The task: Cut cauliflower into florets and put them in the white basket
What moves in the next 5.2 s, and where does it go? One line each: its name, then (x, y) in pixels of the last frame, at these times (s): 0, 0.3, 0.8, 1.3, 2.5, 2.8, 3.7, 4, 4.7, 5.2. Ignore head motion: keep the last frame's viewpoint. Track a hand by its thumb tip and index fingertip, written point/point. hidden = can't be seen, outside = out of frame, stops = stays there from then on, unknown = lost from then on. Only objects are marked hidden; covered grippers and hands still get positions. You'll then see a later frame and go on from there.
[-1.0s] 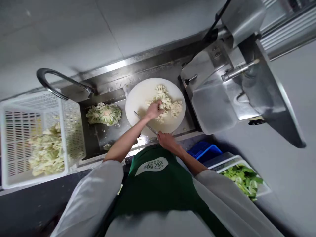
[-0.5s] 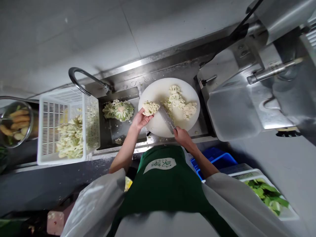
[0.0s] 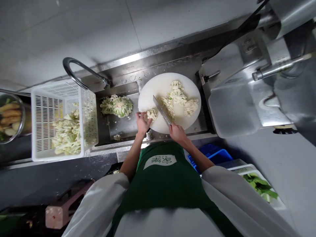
steel cleaver: (162, 110) (162, 110) (157, 105) (145, 106) (153, 96) (151, 95) (150, 98) (149, 109) (142, 111) (154, 105)
cauliflower piece: (152, 115) (152, 115) (155, 115) (155, 116) (151, 117) (153, 115) (156, 116) (153, 118) (147, 116) (143, 114)
left hand: (151, 118)/(147, 113) (152, 114)/(152, 113) (155, 116)/(151, 115) (153, 116)/(150, 115) (152, 118)/(149, 117) (156, 117)/(152, 115) stops
right hand: (170, 126)/(171, 127) (169, 124)/(170, 124) (166, 125)/(164, 121) (160, 127)/(157, 122) (159, 119)/(159, 119) (158, 118)/(158, 118) (163, 119)/(163, 118) (166, 124)/(164, 121) (161, 127)/(157, 119) (169, 123)/(167, 115)

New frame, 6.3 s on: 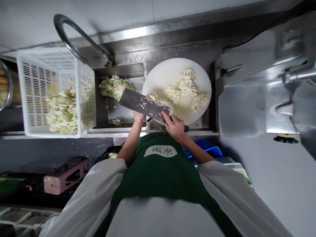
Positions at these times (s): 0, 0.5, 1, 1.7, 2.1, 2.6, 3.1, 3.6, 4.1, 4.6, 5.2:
steel cleaver: (144, 106) (161, 100) (151, 110) (172, 97) (161, 88) (160, 90) (156, 90) (152, 96) (148, 94) (169, 86) (169, 87)
cauliflower piece: hidden (144, 100) (148, 97) (161, 106) (163, 106) (158, 106) (158, 108) (154, 110) (152, 109) (160, 107) (164, 107)
right hand: (167, 122)/(162, 112) (177, 120)/(175, 111) (173, 125)/(168, 116) (180, 116)/(180, 118) (170, 108)/(170, 109) (169, 105)/(170, 106) (167, 112)/(168, 112) (162, 112)/(163, 112) (159, 111)/(161, 111) (174, 107)/(175, 108) (174, 111)/(174, 111)

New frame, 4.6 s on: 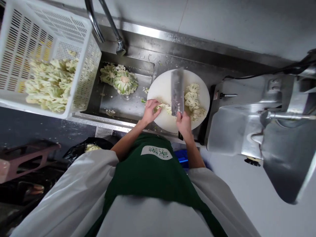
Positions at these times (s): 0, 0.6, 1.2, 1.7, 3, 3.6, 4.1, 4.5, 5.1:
steel cleaver: (177, 92) (178, 93) (168, 104) (193, 109) (171, 105) (173, 105) (172, 106) (173, 103) (170, 96)
small cauliflower piece: (193, 88) (193, 88) (193, 88) (193, 88) (193, 88) (193, 76) (155, 80) (158, 102) (162, 104)
left hand: (161, 109)/(161, 105) (165, 112)/(164, 111) (162, 111)/(160, 108) (168, 111)/(165, 109) (117, 68)/(116, 67) (195, 82)/(194, 77) (157, 76)/(155, 80) (161, 105)/(155, 105) (162, 107)/(163, 102)
right hand: (178, 112)/(177, 114) (176, 116)/(175, 116) (171, 120)/(170, 122) (188, 126)/(186, 128) (173, 127)/(172, 122) (175, 126)/(173, 120) (175, 123)/(173, 123) (175, 122)/(172, 122) (173, 115)/(171, 114)

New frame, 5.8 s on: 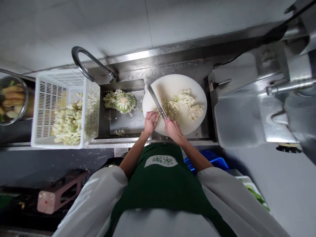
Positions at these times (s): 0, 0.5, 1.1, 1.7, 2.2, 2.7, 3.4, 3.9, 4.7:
steel cleaver: (157, 102) (159, 110) (155, 107) (171, 105) (165, 95) (157, 98) (182, 92) (183, 96) (160, 90)
small cauliflower piece: (157, 113) (156, 115) (155, 115) (160, 115) (160, 117) (160, 115) (167, 118) (162, 117) (156, 108)
left hand: (159, 116)/(159, 115) (155, 116)/(155, 113) (154, 116)/(155, 117) (162, 119)/(160, 109) (160, 115)/(160, 116) (162, 115)/(162, 114) (171, 121)/(167, 112) (162, 117)/(163, 115) (159, 109)/(156, 107)
right hand: (166, 120)/(166, 120) (166, 124)/(166, 125) (165, 125)/(166, 124) (177, 123)/(178, 124) (170, 117)/(170, 118) (164, 116)/(165, 116) (181, 114)/(181, 116) (183, 117)/(182, 119) (168, 109)/(168, 110)

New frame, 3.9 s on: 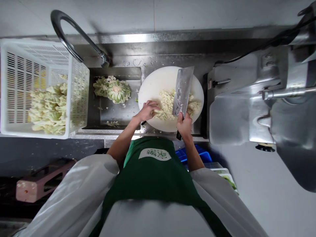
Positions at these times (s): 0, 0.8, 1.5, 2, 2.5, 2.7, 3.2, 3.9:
steel cleaver: (183, 92) (160, 82) (152, 83) (155, 84) (167, 88) (167, 89) (155, 80) (152, 80)
small cauliflower piece: (159, 111) (154, 101) (155, 106) (160, 111) (157, 101) (155, 97) stops
left hand: (159, 111)/(160, 109) (156, 103)/(153, 100) (157, 110)/(157, 104) (165, 114)/(161, 110) unknown
right hand: (180, 113)/(179, 115) (166, 104)/(166, 105) (161, 98)/(161, 99) (164, 99)/(164, 99) (171, 103)/(172, 103) (171, 104)/(172, 105) (161, 98)/(161, 98) (161, 97)/(161, 97)

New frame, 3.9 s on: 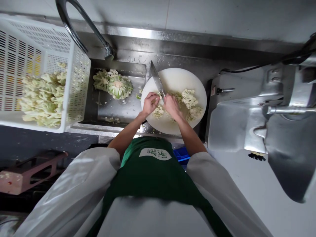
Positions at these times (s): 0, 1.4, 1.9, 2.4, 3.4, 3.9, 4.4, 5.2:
steel cleaver: (157, 80) (168, 88) (165, 108) (167, 111) (174, 106) stops
small cauliflower piece: (160, 98) (128, 103) hidden hidden hidden hidden hidden hidden
large cauliflower piece: (189, 98) (189, 98) (189, 98) (189, 98) (161, 94) (162, 102) (160, 103) (160, 107)
left hand: (159, 98)/(159, 97) (118, 93)/(132, 95) unknown
right hand: (165, 98)/(165, 99) (173, 103)/(173, 103) (173, 122)/(173, 123) (173, 126)/(170, 122) (177, 121)/(177, 122) stops

